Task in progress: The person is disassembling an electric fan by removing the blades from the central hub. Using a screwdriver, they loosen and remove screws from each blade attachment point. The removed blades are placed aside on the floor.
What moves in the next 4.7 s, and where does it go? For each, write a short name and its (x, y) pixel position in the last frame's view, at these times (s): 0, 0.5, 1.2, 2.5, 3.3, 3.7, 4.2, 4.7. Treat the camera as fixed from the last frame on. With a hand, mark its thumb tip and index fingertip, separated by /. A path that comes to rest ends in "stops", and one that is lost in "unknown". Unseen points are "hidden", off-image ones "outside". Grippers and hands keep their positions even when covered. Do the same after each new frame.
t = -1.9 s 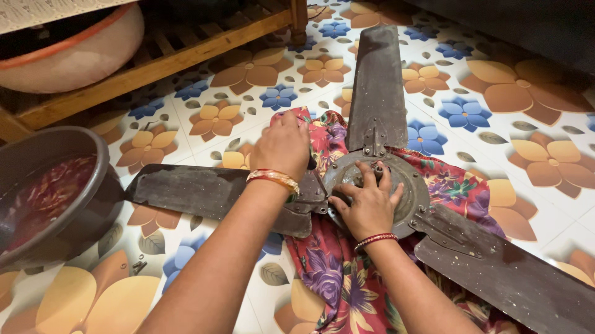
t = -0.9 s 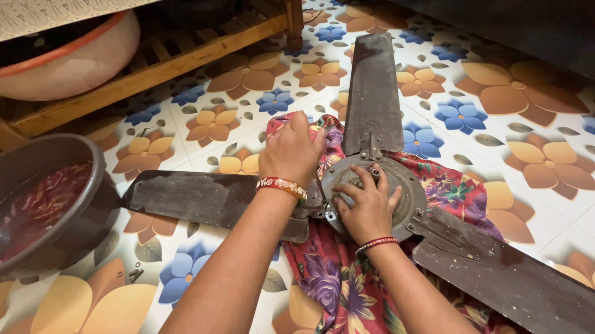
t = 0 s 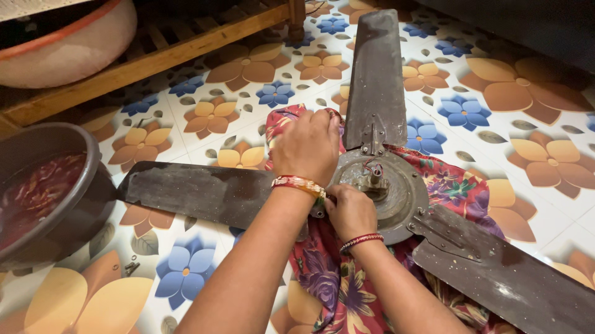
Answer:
black-handled screwdriver: (325, 149) (330, 142) (326, 143) (354, 132) (335, 145) (332, 146) stops
small dark screw: hidden hidden hidden (327, 194) (327, 194) (328, 189) (318, 188) (312, 188)
left hand: (336, 123)/(324, 127) (350, 136)/(326, 125) (336, 134)/(326, 117) (319, 142)/(317, 146) (327, 193)/(322, 190) (325, 192)/(326, 188) (329, 195)/(321, 181) (306, 184)/(311, 181)
right hand: (327, 199)/(328, 193) (326, 201)/(327, 194) (325, 191)/(330, 185) (343, 180)/(340, 176) (337, 185)/(339, 182) stops

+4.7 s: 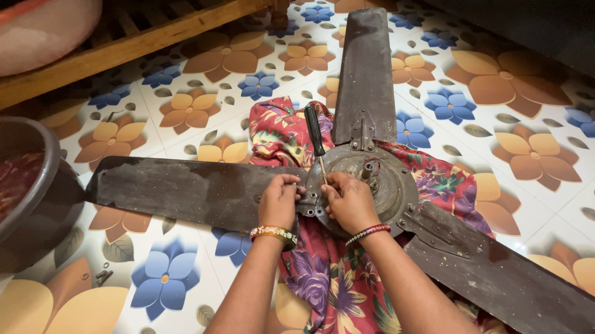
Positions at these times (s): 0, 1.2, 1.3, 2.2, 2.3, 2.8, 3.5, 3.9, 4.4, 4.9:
black-handled screwdriver: (318, 147) (299, 157) (293, 164) (266, 195) (262, 196) (242, 233) (238, 251) stops
left hand: (292, 185)/(298, 182) (287, 206)/(284, 202) (281, 218)/(285, 212) (295, 253)/(287, 249) (290, 240)/(287, 241) (173, 241)/(180, 237) (127, 256)/(131, 249) (128, 256)/(133, 244) (107, 246)/(124, 239) (117, 246)/(122, 241)
right hand: (324, 187)/(325, 184) (314, 199)/(317, 193) (310, 204)/(313, 196) (296, 228)/(295, 219) (295, 231)/(295, 223) (280, 266)/(280, 262) (133, 263)/(130, 251) (144, 260)/(142, 251) (143, 264)/(137, 256) (139, 258)/(136, 250)

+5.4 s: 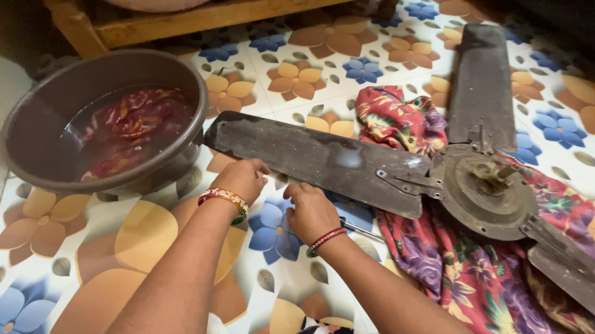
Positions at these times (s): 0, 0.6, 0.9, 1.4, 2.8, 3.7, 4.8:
black-handled screwdriver: (358, 229) (336, 193) (452, 171) (510, 149) (477, 169) (477, 169) hidden
dark brown fan blade: (318, 160) (318, 160) (318, 160) (318, 160) (345, 163) (377, 140) outside
left hand: (266, 180)/(267, 173) (331, 183)/(335, 167) (450, 183)/(443, 153) (476, 192)/(468, 171) (458, 209)/(449, 167) (400, 156)/(422, 126) (8, 54)/outside
right hand: (291, 211)/(288, 198) (340, 205)/(336, 186) (458, 161)/(464, 128) (509, 152)/(501, 145) (465, 195)/(463, 184) (523, 150)/(537, 125) unknown

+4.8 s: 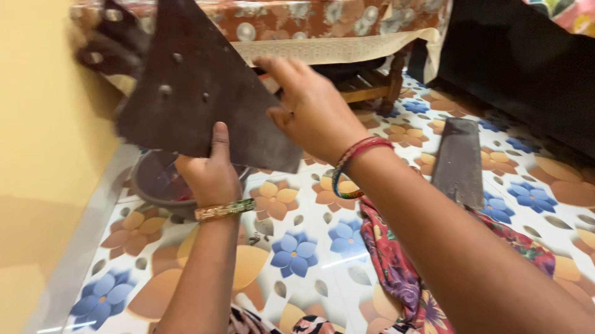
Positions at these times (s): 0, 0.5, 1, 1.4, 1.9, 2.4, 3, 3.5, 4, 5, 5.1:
dark brown fan blade: (209, 97) (178, 123) (224, 116) (124, 187) (110, 218) (120, 241) (111, 240) (90, 251) (91, 252) (126, 254) (126, 255)
left hand: (221, 123)/(212, 119) (153, 155)/(153, 147) (166, 185)/(138, 147) (63, 219)/(52, 224) (69, 244)/(66, 250) (84, 253)/(81, 256) (70, 253)/(70, 255) (93, 255)/(89, 246) (100, 271)/(96, 263) (152, 275)/(130, 256) (153, 273)/(131, 256)
right hand: (267, 112)/(254, 54) (225, 106)/(228, 86) (181, 137)/(174, 125) (98, 190)/(76, 170) (91, 252)/(78, 231) (113, 298)/(97, 264) (114, 303)/(98, 267) (121, 283)/(110, 248) (127, 275)/(120, 238) (136, 277)/(142, 244) (136, 276)/(142, 245)

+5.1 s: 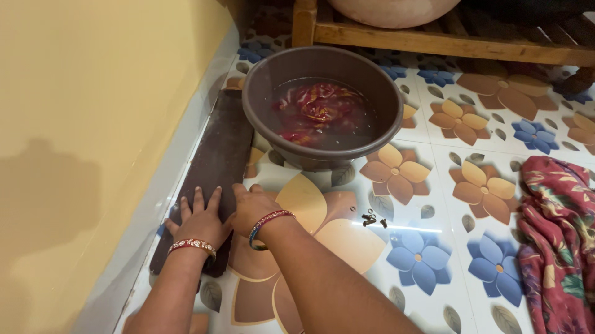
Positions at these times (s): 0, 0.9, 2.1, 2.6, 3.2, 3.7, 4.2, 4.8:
left hand: (240, 217)/(219, 188) (292, 166)/(287, 143) outside (592, 264)/(585, 252) outside/(589, 245) (586, 269)/(571, 245) (583, 280)/(589, 245) outside
right hand: (229, 226)/(237, 187) (308, 177)/(302, 145) outside outside outside outside outside outside

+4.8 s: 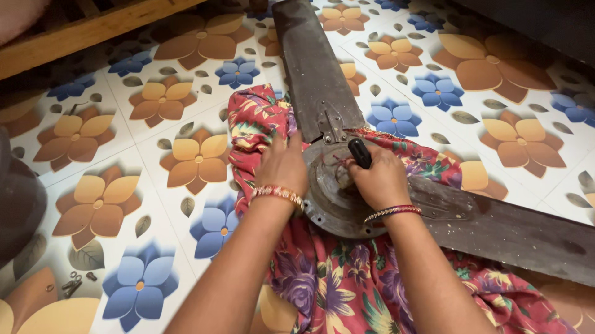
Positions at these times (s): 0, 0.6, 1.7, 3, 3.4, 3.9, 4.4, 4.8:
black-handled screwdriver: (360, 155) (356, 159) (352, 160) (361, 140) (344, 150) (332, 157) (336, 157) (351, 165)
red floral cloth: (344, 258) (344, 258) (356, 251) (347, 258) (339, 252) stops
left hand: (294, 160)/(296, 135) (340, 139)/(360, 122) (323, 138)/(334, 119) (277, 211)/(292, 157) (269, 196)/(272, 153) (274, 182)/(269, 153) (296, 195)/(306, 166) (335, 156)/(331, 149)
right hand: (351, 163)/(356, 158) (342, 163)/(356, 151) (343, 169)/(354, 160) (345, 136)/(357, 130) (326, 148)/(325, 147) (312, 141)/(320, 147) (317, 141)/(326, 148) (334, 148)/(343, 153)

